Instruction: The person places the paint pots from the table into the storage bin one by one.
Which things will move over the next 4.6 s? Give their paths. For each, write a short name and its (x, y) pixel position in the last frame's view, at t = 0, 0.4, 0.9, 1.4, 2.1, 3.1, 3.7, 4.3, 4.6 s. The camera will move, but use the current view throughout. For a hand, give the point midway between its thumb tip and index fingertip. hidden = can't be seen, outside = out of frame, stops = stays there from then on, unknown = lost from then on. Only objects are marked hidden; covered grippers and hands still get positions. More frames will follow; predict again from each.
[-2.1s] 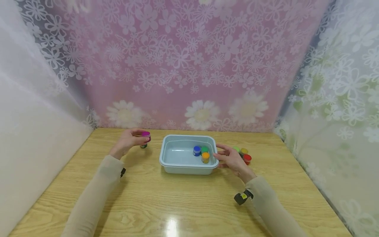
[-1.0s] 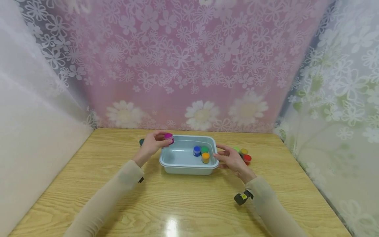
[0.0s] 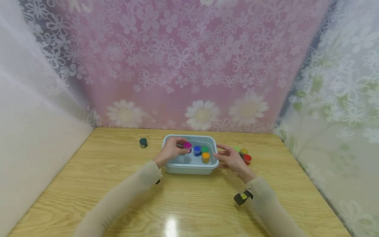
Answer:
magenta paint pot: (187, 147) (192, 151) (193, 155) (194, 156) (198, 157) stops
left hand: (194, 147) (198, 152) (198, 156) (199, 156) (200, 155) (199, 146) (183, 134) (166, 135) (158, 134)

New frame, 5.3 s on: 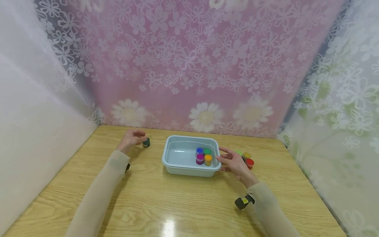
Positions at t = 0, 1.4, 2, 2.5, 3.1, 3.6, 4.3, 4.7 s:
dark teal paint pot: (146, 142) (149, 138) (158, 133) (166, 133) (178, 138) (186, 142) (190, 149) (190, 151)
left hand: (150, 135) (155, 136) (164, 132) (172, 132) (185, 138) (192, 142) (196, 148) (196, 151)

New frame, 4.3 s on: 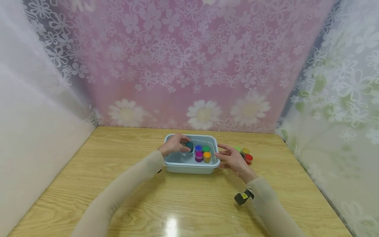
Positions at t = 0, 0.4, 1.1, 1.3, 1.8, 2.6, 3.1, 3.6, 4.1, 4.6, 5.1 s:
left hand: (195, 146) (195, 149) (194, 149) (195, 148) (195, 146) (190, 136) (180, 138) (171, 140) (170, 145) stops
right hand: (220, 149) (220, 149) (220, 148) (220, 148) (220, 149) (220, 149) (220, 150) (227, 149) (240, 147) (245, 148) (248, 155)

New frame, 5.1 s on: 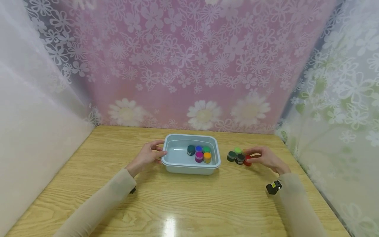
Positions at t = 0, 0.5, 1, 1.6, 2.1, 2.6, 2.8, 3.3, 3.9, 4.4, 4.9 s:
red paint pot: (248, 161) (249, 161) (248, 162) (250, 159) (244, 154) (237, 153) (233, 152) (224, 148) (213, 148) (201, 150) (195, 151)
right hand: (249, 156) (250, 158) (251, 160) (252, 156) (246, 152) (238, 151) (234, 151) (226, 147) (214, 148) (202, 149) (197, 150)

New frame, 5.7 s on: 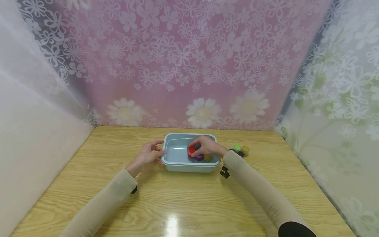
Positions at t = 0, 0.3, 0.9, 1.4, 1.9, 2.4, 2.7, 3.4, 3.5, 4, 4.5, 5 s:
right hand: (193, 152) (193, 153) (193, 154) (195, 151) (203, 147) (219, 140) (229, 143) (243, 152) (243, 153) (242, 155) stops

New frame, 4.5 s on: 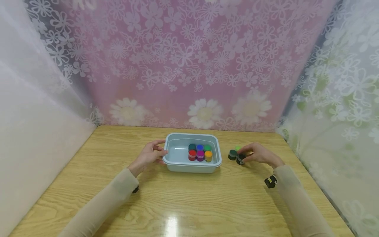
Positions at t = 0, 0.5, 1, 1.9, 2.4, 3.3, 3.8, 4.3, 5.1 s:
black paint pot: (241, 159) (241, 160) (241, 156) (220, 146) (202, 145) (185, 145) (183, 144) (184, 146) (185, 147)
right hand: (243, 156) (243, 159) (242, 155) (222, 143) (203, 144) (186, 143) (183, 144) (186, 145) (186, 146)

